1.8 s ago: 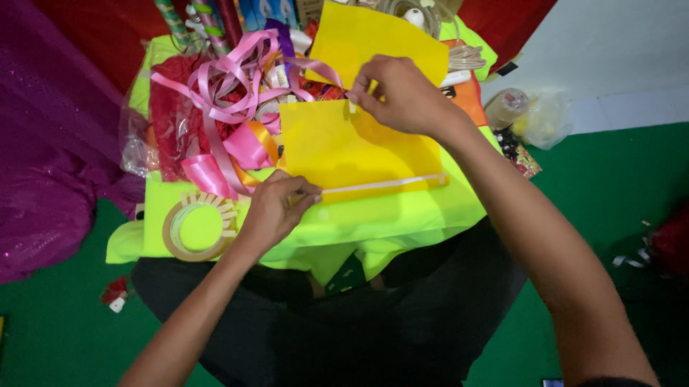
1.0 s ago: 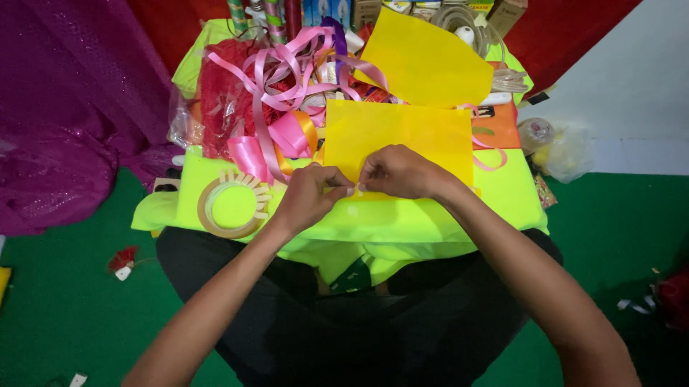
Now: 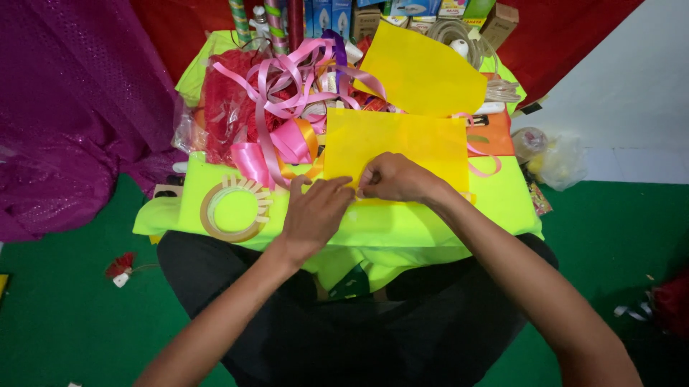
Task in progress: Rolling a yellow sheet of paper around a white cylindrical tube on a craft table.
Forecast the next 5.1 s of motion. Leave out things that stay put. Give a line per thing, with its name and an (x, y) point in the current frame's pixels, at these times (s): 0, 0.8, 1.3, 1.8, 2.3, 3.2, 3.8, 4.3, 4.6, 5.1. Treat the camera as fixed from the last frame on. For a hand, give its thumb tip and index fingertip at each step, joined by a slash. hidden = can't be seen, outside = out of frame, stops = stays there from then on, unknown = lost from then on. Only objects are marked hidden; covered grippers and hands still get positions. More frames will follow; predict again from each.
yellow paper sheet with tube: (396, 155) (397, 156) (398, 156) (396, 157) (398, 158) (402, 162) (402, 162) (399, 164) (404, 160) (405, 174)
left hand: (349, 196)/(352, 194) (356, 199)/(353, 185) (355, 200)/(350, 187) (354, 201)/(351, 190) (356, 202)/(352, 191) (356, 202)/(360, 196) (383, 152)/(376, 141) (411, 133)/(410, 118) (413, 129)/(411, 119) (412, 145)/(409, 134)
right hand: (356, 193)/(361, 191) (358, 192)/(361, 189) (371, 201)/(367, 195) (367, 202)/(362, 195) (366, 205)/(363, 192) (399, 209)/(399, 197) (392, 207)/(393, 199) (394, 204)/(393, 197) (395, 204)/(393, 193) (401, 216)/(396, 207)

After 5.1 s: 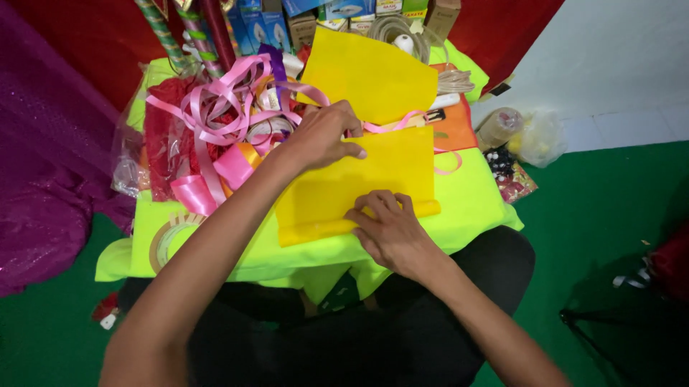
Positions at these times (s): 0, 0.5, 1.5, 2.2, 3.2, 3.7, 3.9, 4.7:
left hand: (361, 154)/(357, 143) (361, 151)/(356, 143) (322, 238)/(320, 230) (314, 229)/(310, 225) (352, 157)/(342, 144) (344, 173)/(340, 146) (339, 172)/(340, 144) (336, 171)/(332, 159)

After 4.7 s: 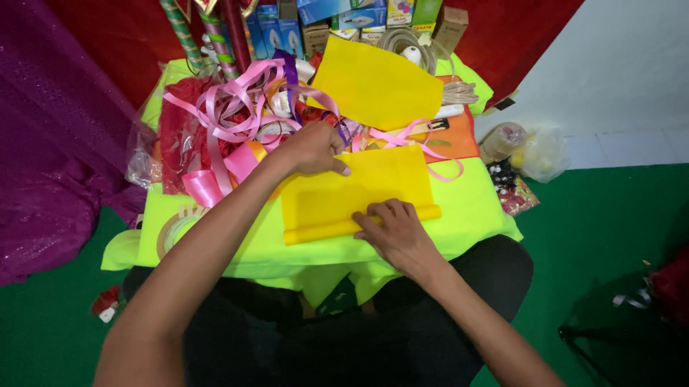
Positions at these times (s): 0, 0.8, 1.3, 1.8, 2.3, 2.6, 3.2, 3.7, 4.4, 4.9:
yellow paper sheet with tube: (358, 195) (355, 199) (358, 207) (351, 201) (352, 195) (353, 191) (359, 209) (360, 216) (360, 203) (361, 202)
left hand: (341, 172)/(338, 161) (338, 174)/(333, 165) (345, 174)/(334, 156) (345, 250)/(341, 220) (344, 224)/(338, 199) (344, 216)/(336, 185) (346, 246)/(350, 224) (351, 243)/(348, 218) (351, 208)/(349, 174) (352, 199)/(346, 163)
right hand: (355, 235)/(354, 216) (355, 238)/(354, 224) (357, 241)/(354, 233) (354, 227)/(361, 226) (358, 219)/(356, 207) (355, 220)/(353, 204) (362, 230)/(358, 223) (364, 243)/(358, 214) (350, 203)/(357, 170) (363, 216)/(366, 187)

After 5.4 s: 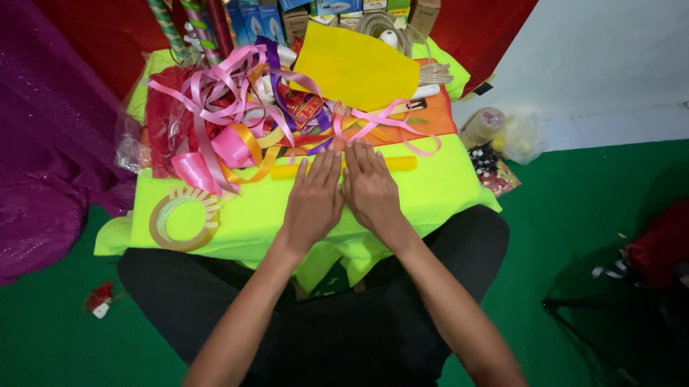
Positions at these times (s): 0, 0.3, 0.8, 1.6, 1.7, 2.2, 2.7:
yellow paper sheet with tube: (343, 168) (344, 161) (343, 158) (314, 173) (296, 185) (281, 202) (279, 203)
left hand: (339, 187)/(342, 152) (338, 173)/(341, 142) (338, 167)/(341, 142) (327, 200)/(325, 177) (312, 209)/(314, 180) (293, 218)/(298, 193) (295, 214)/(298, 196)
right hand: (346, 172)/(347, 146) (343, 157)/(346, 134) (371, 167)/(368, 149) (357, 166)/(336, 130) (344, 197)/(335, 173) (317, 234)/(304, 250) (309, 235)/(298, 249)

